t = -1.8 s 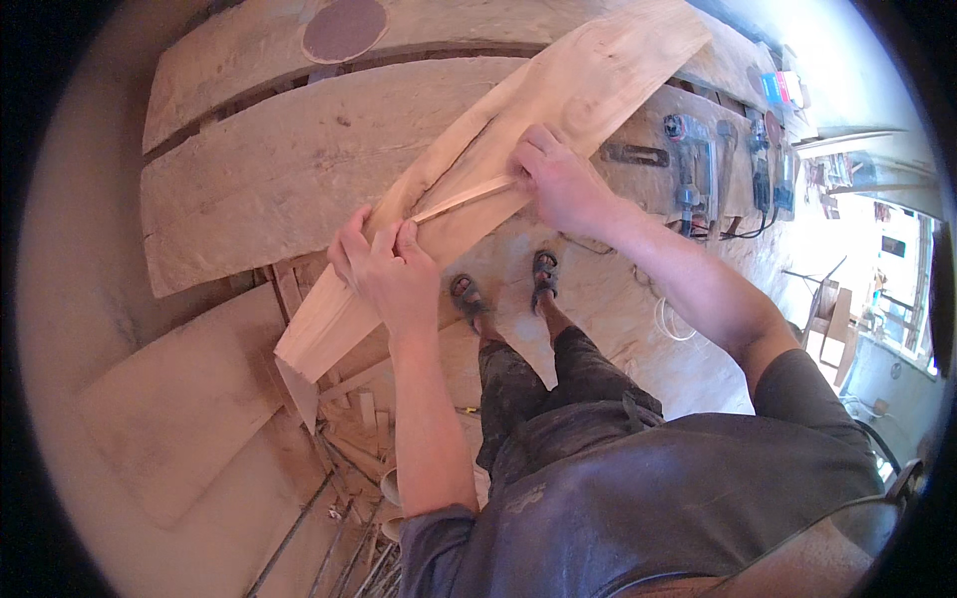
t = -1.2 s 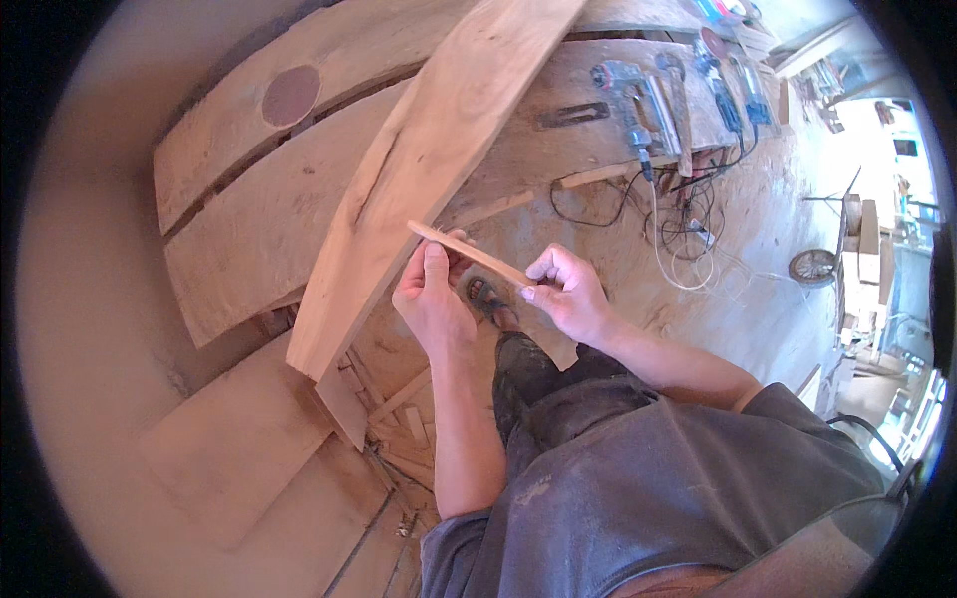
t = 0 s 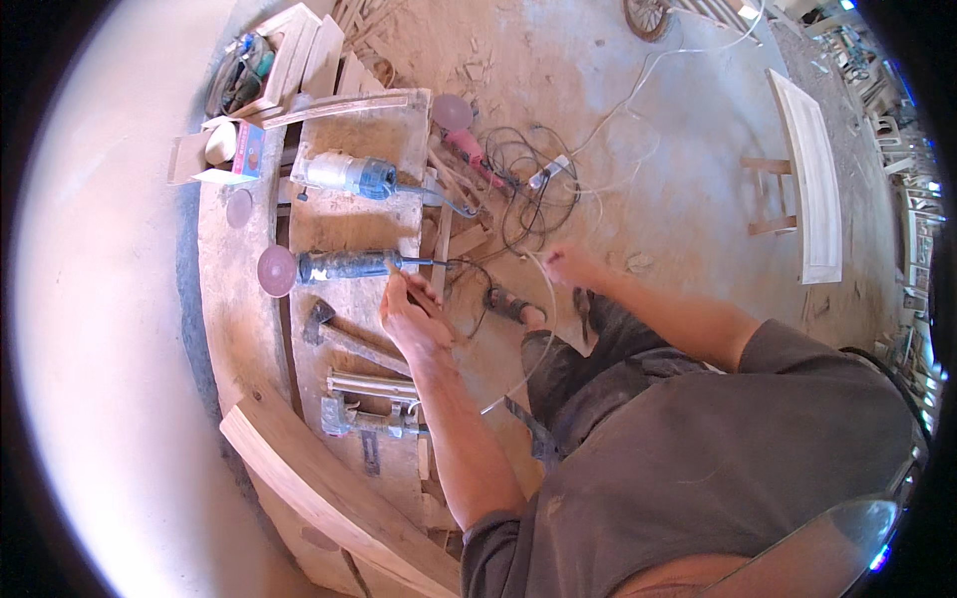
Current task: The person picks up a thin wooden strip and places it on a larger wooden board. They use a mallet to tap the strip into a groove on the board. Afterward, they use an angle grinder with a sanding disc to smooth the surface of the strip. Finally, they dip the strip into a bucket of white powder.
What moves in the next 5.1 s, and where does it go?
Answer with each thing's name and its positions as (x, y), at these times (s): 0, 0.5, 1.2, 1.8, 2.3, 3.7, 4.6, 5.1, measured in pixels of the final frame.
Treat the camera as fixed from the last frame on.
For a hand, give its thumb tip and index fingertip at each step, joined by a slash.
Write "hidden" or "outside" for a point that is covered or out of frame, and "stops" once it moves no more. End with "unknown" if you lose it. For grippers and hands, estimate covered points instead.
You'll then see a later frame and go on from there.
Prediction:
thin wooden strip: (419, 296) (401, 202) (419, 466) (393, 535) (380, 541) (368, 535) (363, 538) (368, 530)
wooden frame saw: (456, 179) (447, 183) (523, 118) hidden hidden (613, 216) (603, 229) (608, 237)
left hand: (393, 275)/(407, 278) (350, 191)/(361, 187) (406, 488)/(399, 488) (392, 549)/(394, 550) (383, 541)/(383, 543) (384, 548)/(380, 548) (380, 553)/(386, 551) (383, 545)/(389, 537)
right hand: (549, 270)/(549, 270) (465, 212)/(466, 206) (528, 110)/(527, 109) (663, 84)/(665, 78) (637, 148)/(641, 147) (679, 214)/(676, 211) (659, 223)/(665, 224) (654, 226)/(656, 221)

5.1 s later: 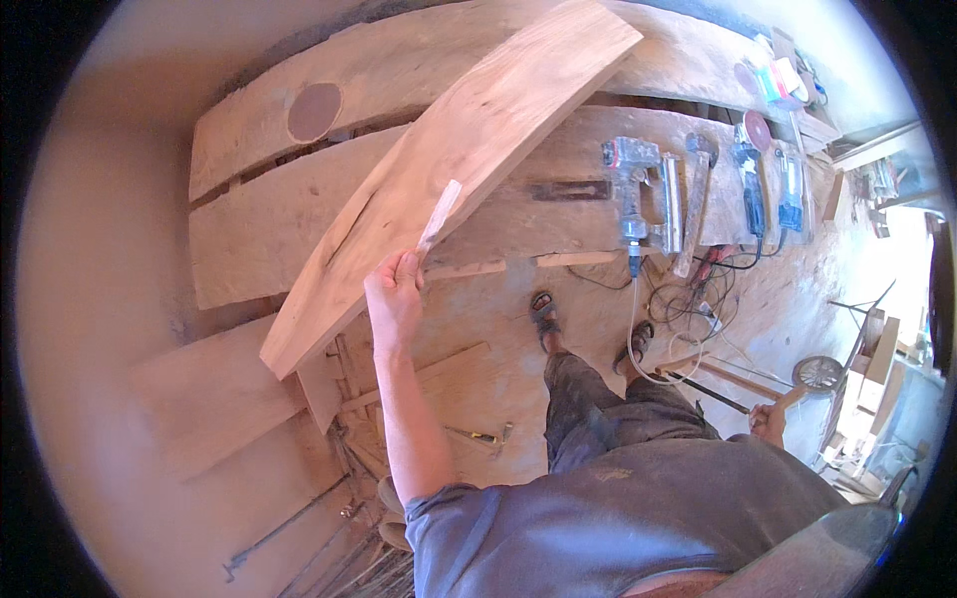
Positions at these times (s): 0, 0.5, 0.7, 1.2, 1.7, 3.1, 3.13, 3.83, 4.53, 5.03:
thin wooden strip: (437, 221) (738, 208) (790, 227) (776, 219) (786, 224) (787, 233) stops
wooden frame saw: (736, 378) (771, 346) (779, 345) (790, 327) (842, 287) (828, 257) (827, 253) (825, 227) (832, 259) (777, 247)
left hand: (412, 252)/(426, 258) (728, 217)/(725, 210) (782, 225)/(779, 221) (772, 219)/(767, 215) (786, 225)/(785, 224) (786, 227)/(787, 228) (786, 227)/(787, 227) (789, 228)/(789, 226) (789, 226)/(789, 225) (795, 236)/(793, 230)
right hand: (765, 406)/(767, 406) (758, 384)/(756, 389) (770, 377)/(766, 385) (778, 368)/(775, 376) (834, 327)/(828, 333) (836, 306)/(834, 318) (835, 302)/(833, 316) (822, 269)/(821, 278) (842, 310)/(837, 322) (764, 260)/(764, 263)

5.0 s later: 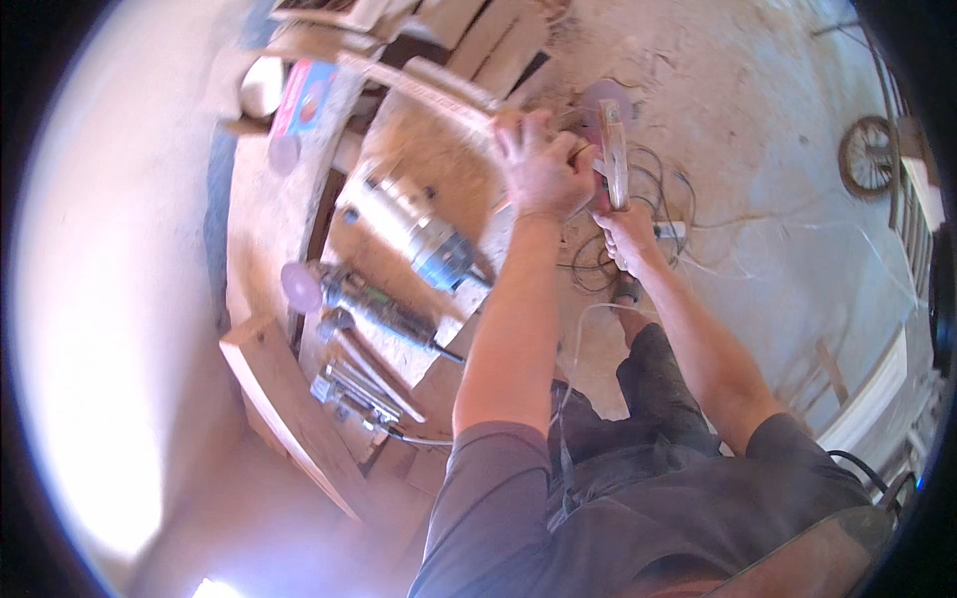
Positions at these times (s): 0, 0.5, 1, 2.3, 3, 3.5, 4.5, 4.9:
thin wooden strip: (583, 154) (410, 363) (336, 459) hidden hidden (334, 473) (325, 456) (322, 459)
wooden frame saw: (612, 157) (544, 241) hidden hidden hidden hidden hidden hidden
angle grinder with orange sanding disc: (371, 302) (371, 302) (375, 297) (358, 540) (325, 534) (338, 521) (354, 505) (351, 487)
left hand: (589, 153)/(574, 149) (460, 352)/(468, 343) (338, 463)/(343, 458) (394, 533)/(398, 516) (343, 508)/(358, 512) (338, 483)/(334, 480) (319, 463)/(321, 464) (317, 464)/(318, 466)
right hand: (593, 216)/(601, 216) (537, 241)/(535, 218) (454, 282)/(448, 238) (411, 531)/(406, 514) (368, 533)/(365, 519) (382, 522)/(378, 505) (384, 514)/(384, 498) (376, 505)/(371, 484)

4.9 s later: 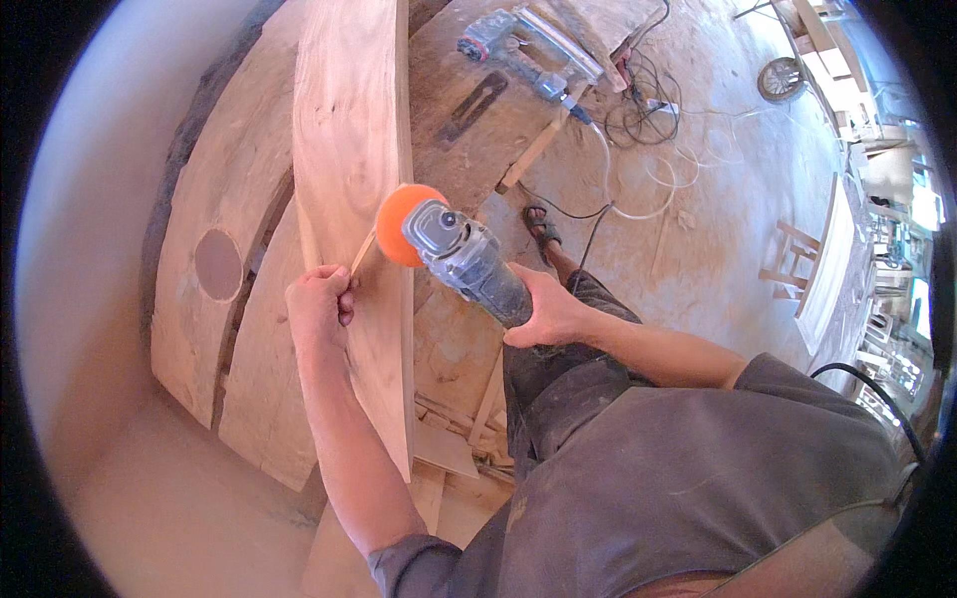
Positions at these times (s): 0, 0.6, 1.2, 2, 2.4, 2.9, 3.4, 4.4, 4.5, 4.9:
thin wooden strip: (368, 244) (373, 233) (375, 234) (383, 229) (385, 240) (376, 264) stops
angle grinder with orange sanding disc: (470, 263) (486, 237) (503, 213) (502, 221) (518, 246) (472, 275) (471, 265) (488, 259) (466, 274) (473, 263)
left hand: (343, 270)/(347, 272) (340, 268)/(347, 272) (338, 271)/(346, 272) (351, 271)/(353, 271) (356, 285)/(355, 281) stops
right hand: (507, 334)/(492, 282) (508, 311)/(502, 259) (517, 290)/(513, 246) (522, 297)/(518, 246) (545, 321)/(541, 274) (518, 339)/(511, 295) (514, 333)/(511, 288) (525, 331)/(518, 280) (515, 343)/(508, 294) (514, 337)/(510, 289)

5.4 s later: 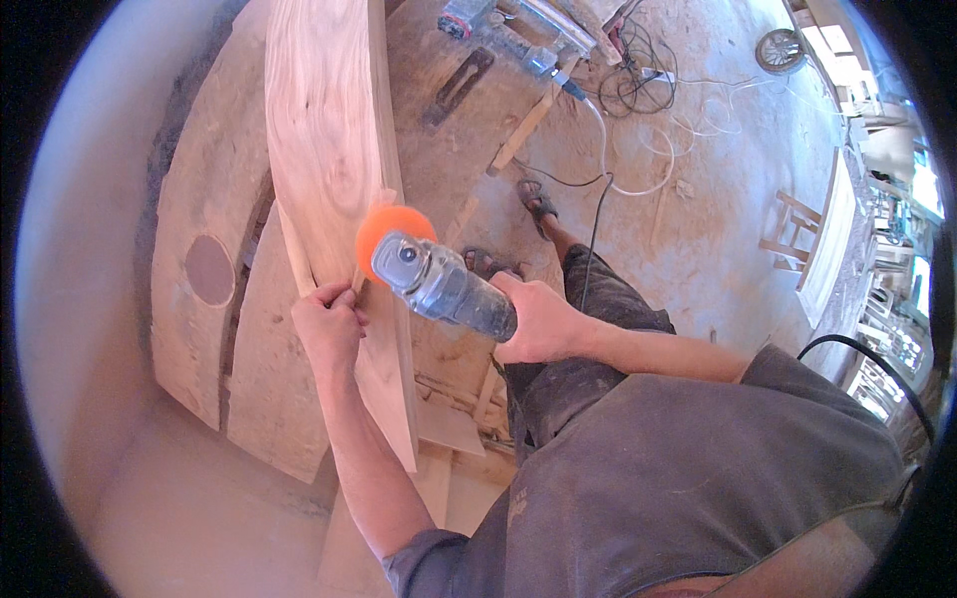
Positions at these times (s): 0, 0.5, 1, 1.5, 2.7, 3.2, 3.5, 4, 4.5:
thin wooden strip: (360, 275) (366, 256) (363, 238) (363, 271) (376, 240) (371, 256) (375, 236) (373, 235) (363, 274)
angle grinder with orange sanding disc: (444, 287) (458, 245) (517, 192) (444, 264) (478, 201) (456, 239) (507, 163) (491, 205) (433, 269)
right hand: (501, 341)/(496, 292) (506, 315)/(501, 262) (544, 283)/(539, 235) (498, 329)/(493, 283) (513, 286)/(519, 234) (500, 312)/(501, 261) (530, 256)/(535, 206) (526, 289)/(527, 239) (493, 334)/(488, 287)

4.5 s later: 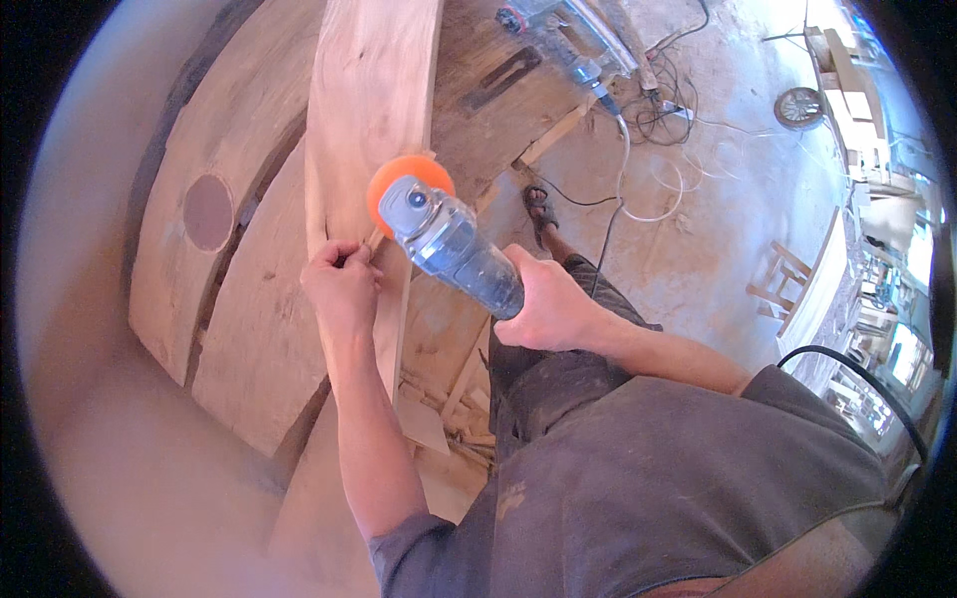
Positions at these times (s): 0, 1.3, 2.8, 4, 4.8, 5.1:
thin wooden strip: (375, 239) (374, 209) (384, 218) (414, 197) (406, 203) (418, 180)
angle grinder with orange sanding disc: (452, 245) (597, 170) (594, 165) (541, 195) (528, 223) (558, 170)
left hand: (361, 245)/(365, 249) (329, 249)/(325, 243) (375, 254)/(364, 246) (393, 230)/(404, 233) stops
right hand: (501, 320)/(502, 273) (594, 250)/(596, 213) (626, 259)/(618, 213) (597, 280)/(586, 227) (584, 298)/(575, 245) (594, 266)/(587, 213)

